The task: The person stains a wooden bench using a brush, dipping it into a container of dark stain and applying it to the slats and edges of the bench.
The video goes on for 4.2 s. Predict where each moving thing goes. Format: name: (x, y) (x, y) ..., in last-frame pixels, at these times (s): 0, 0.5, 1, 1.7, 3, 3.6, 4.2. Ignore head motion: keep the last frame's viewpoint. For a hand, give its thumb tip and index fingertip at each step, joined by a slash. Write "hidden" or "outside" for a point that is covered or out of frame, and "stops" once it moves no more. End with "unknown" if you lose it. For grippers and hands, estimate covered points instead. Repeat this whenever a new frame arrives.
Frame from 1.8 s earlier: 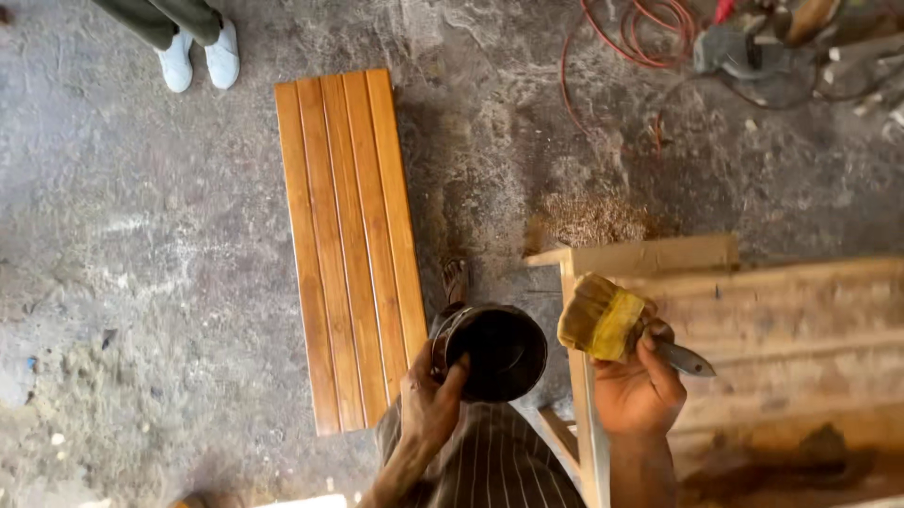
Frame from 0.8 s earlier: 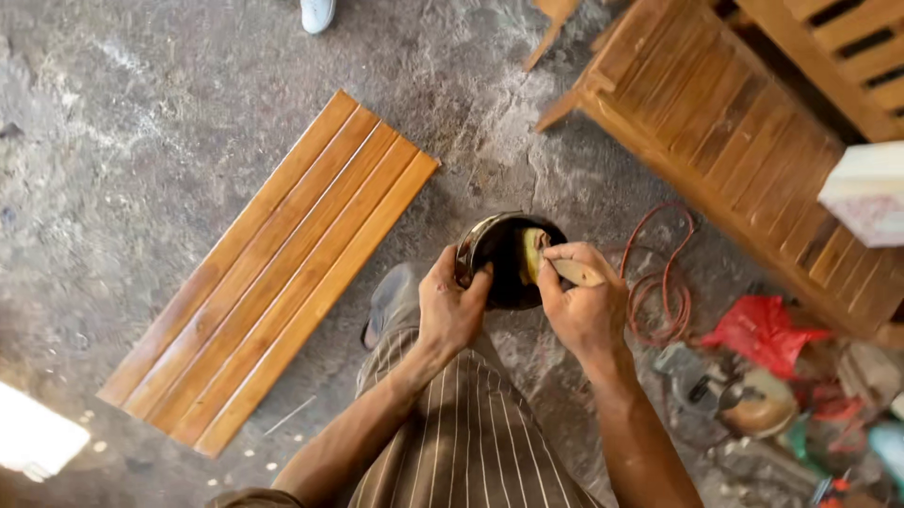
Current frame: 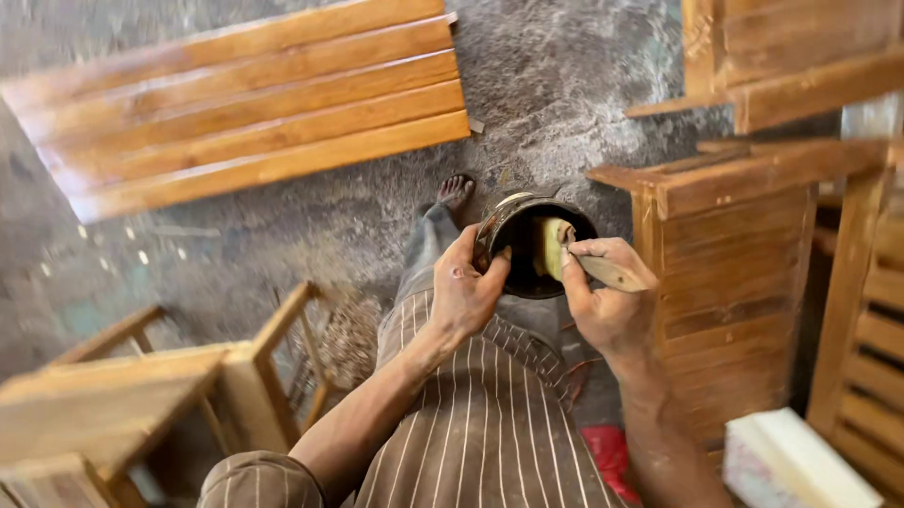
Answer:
black stain can: (537, 247) (518, 225) (449, 213) (459, 193) (499, 151) (485, 161) (478, 168)
yellow-wrapped paintbrush with wooden handle: (579, 258) (537, 230) (460, 224) (500, 187) (519, 101) (500, 116) (493, 118)
left hand: (509, 252)/(500, 227) (501, 239)/(488, 229) (438, 223)/(432, 219) (447, 199)/(439, 191) (491, 158)/(488, 158) (479, 170)/(474, 169) (472, 175)/(467, 175)
right hand: (569, 249)/(574, 251) (555, 236)/(554, 235) (469, 223)/(470, 226) (503, 181)/(499, 178) (523, 105)/(523, 95) (506, 117)/(508, 110) (494, 120)/(498, 115)

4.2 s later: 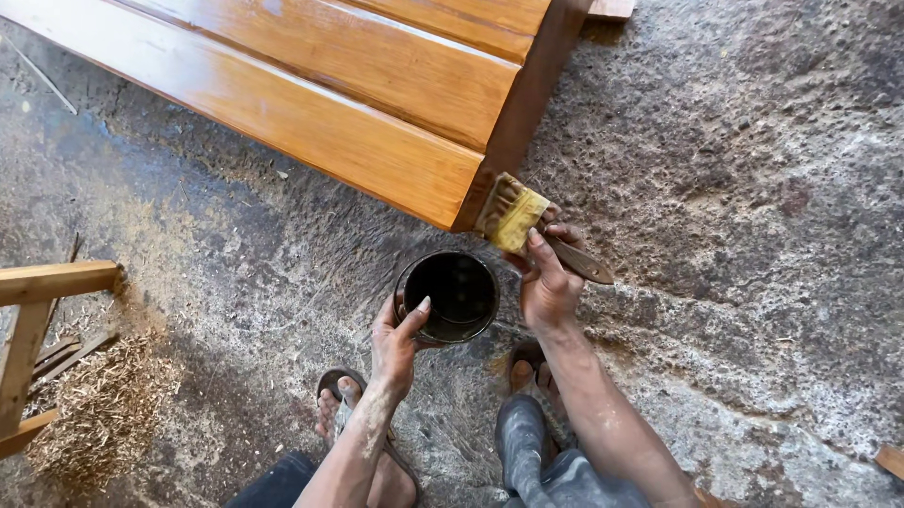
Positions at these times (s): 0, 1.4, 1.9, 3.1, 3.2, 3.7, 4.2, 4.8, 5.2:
yellow-wrapped paintbrush with wooden handle: (537, 229) (543, 239) (551, 235) (552, 199) (549, 200) (545, 205) (560, 212) (571, 160) (564, 172)
right hand: (535, 233)/(553, 231) (537, 240)/(551, 247) (565, 239)/(580, 244) (544, 195)/(556, 200) (546, 198)/(557, 202) (541, 205)/(548, 207) (555, 210)/(568, 217) (587, 167)/(601, 166) (562, 173)/(581, 172)

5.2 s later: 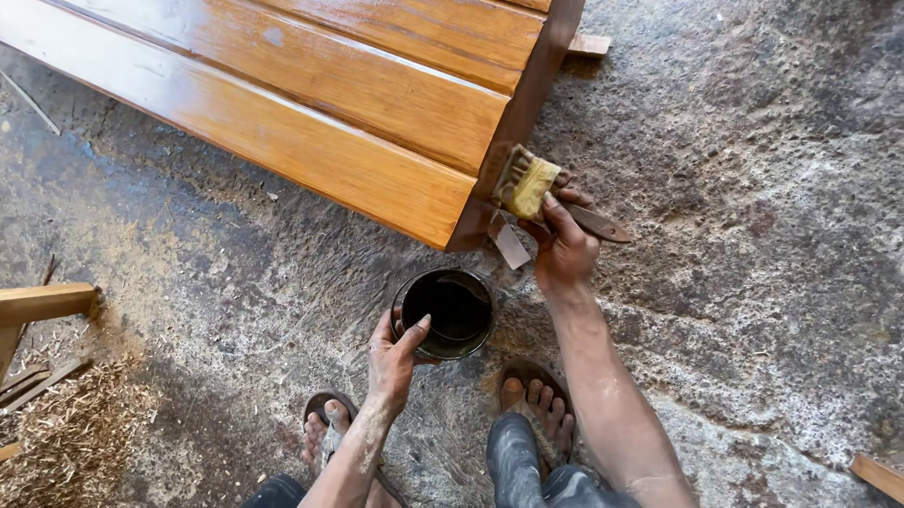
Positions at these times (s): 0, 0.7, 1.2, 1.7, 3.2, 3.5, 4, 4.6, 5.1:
yellow-wrapped paintbrush with wooden handle: (551, 195) (544, 208) (560, 184) (581, 161) (553, 179) (578, 158) (490, 306) (465, 308) (482, 364)
right hand: (549, 195)/(566, 195) (542, 202)/(551, 203) (554, 180)/(567, 179) (589, 168)/(603, 163) (551, 176)/(557, 174) (575, 165)/(587, 158) (483, 313)/(497, 301) (465, 318)/(454, 311) (497, 383)/(483, 390)

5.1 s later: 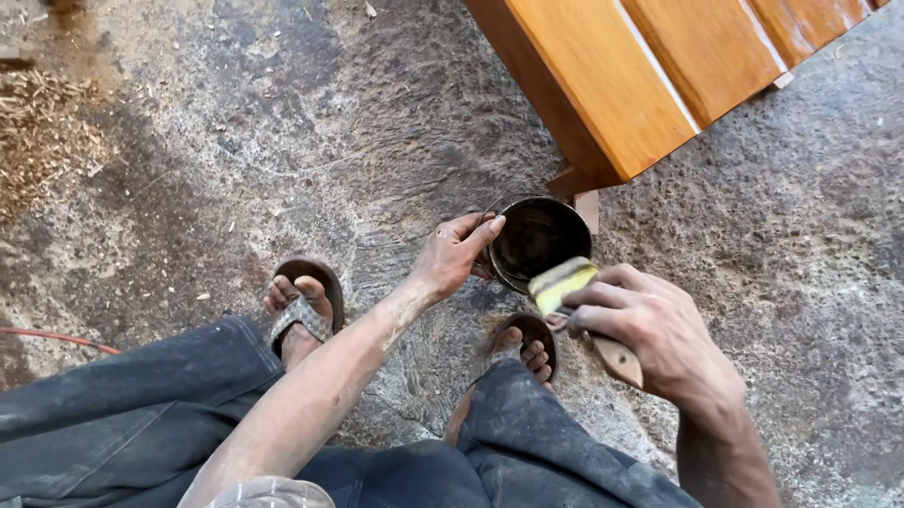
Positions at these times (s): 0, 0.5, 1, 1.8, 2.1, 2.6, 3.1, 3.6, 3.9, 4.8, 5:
black stain can: (538, 244) (535, 247) (513, 244) stops
yellow-wrapped paintbrush with wooden handle: (579, 308) (661, 265) (794, 137) (733, 170) (722, 160) (850, 140) (903, 123) (849, 86) (779, 117) (766, 132) (834, 115)
left hand: (500, 222)/(503, 217) (499, 227)/(507, 229) (483, 224)/(487, 226) stops
right hand: (586, 332)/(568, 331) (661, 274)/(671, 266) (798, 156)/(797, 140) (731, 163)/(738, 164) (721, 154)/(732, 154) (842, 135)/(860, 138) (902, 136)/outside (850, 109)/(854, 96) (783, 121)/(790, 118) (769, 120)/(776, 121) (832, 109)/(846, 109)

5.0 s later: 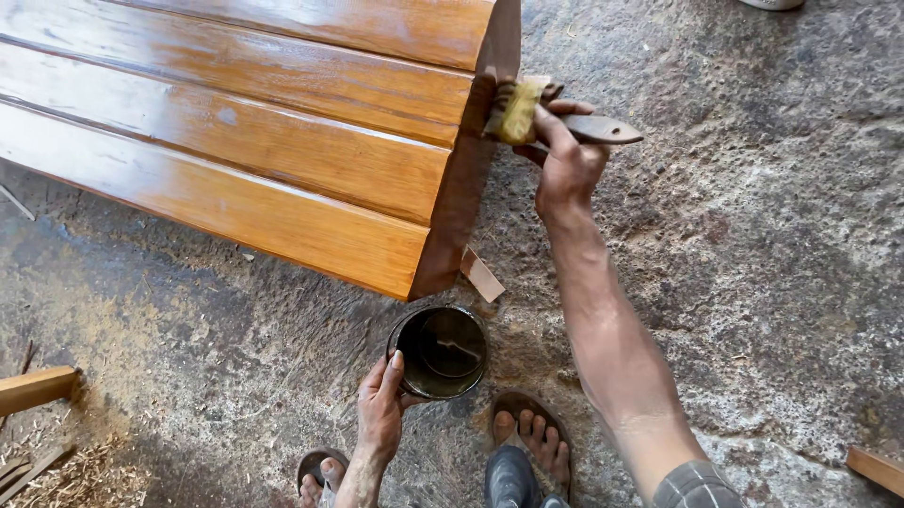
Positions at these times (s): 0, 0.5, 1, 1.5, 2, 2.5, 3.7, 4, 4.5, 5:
yellow-wrapped paintbrush with wooden handle: (548, 117) (565, 69) (543, 73) (545, 121) (551, 139) (551, 93) (554, 86) (550, 112) (556, 111) (550, 87)
right hand: (542, 115)/(551, 108) (563, 68)/(577, 57) (556, 82)/(568, 72) (545, 123)/(557, 117) (546, 135)/(556, 130) (550, 88)/(553, 84) (551, 87)/(563, 81) (544, 107)/(554, 104) (554, 105)/(563, 99) (547, 82)/(551, 75)

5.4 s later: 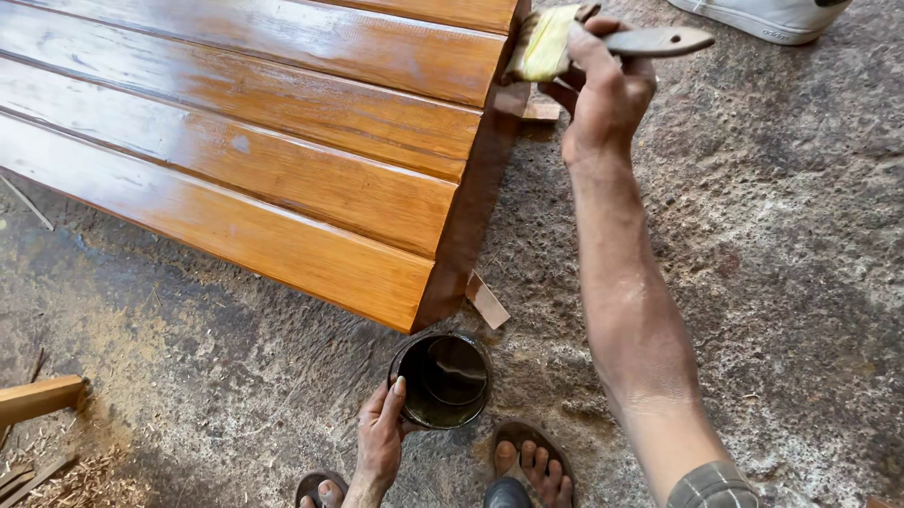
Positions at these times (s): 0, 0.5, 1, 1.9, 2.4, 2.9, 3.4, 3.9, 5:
yellow-wrapped paintbrush with wooden handle: (588, 42) (593, 28) (583, 32) (570, 101) (577, 107) (576, 97) (597, 17) (582, 96) (583, 179)
right hand: (577, 40)/(590, 28) (606, 28)/(615, 18) (593, 31)/(608, 19) (567, 98)/(578, 94) (573, 102)/(581, 96) (569, 95)/(574, 85) (602, 10)/(606, 1) (580, 94)/(583, 83) (586, 175)/(596, 160)

